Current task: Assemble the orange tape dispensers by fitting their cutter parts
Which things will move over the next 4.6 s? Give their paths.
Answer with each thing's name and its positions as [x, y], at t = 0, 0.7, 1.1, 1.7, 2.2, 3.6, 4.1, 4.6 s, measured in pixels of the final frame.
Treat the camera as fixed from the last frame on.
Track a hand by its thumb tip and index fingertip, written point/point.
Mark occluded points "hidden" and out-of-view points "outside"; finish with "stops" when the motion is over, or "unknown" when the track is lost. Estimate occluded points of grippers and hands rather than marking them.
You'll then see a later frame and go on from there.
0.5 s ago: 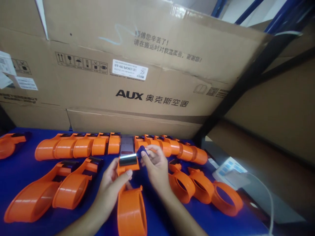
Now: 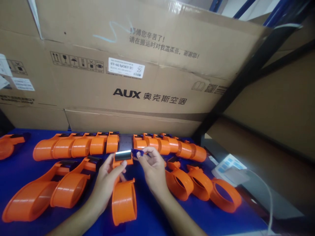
orange tape dispenser: [124, 189] [123, 189] [123, 192] [123, 191] [121, 197] [118, 182] [124, 179] [130, 178]
blue cutter side plate: [137, 155] [134, 159] [133, 162] [132, 162] hidden [109, 156] [111, 155] [116, 157]
small blue plastic part: hidden hidden hidden hidden hidden [141, 166] [139, 159] [137, 151]
left hand: [126, 161]/[124, 157] [125, 160]/[123, 157] [127, 161]/[125, 157] [127, 161]/[125, 158] [132, 167]/[132, 152] [109, 155]/[123, 151] [110, 153]/[123, 150] [118, 157]/[121, 150]
right hand: [138, 153]/[142, 152] [136, 163]/[135, 169] [135, 164]/[137, 170] [132, 165]/[137, 170] [139, 157]/[132, 148] [136, 162]/[138, 168] [139, 151]/[138, 157] [140, 153]/[137, 148]

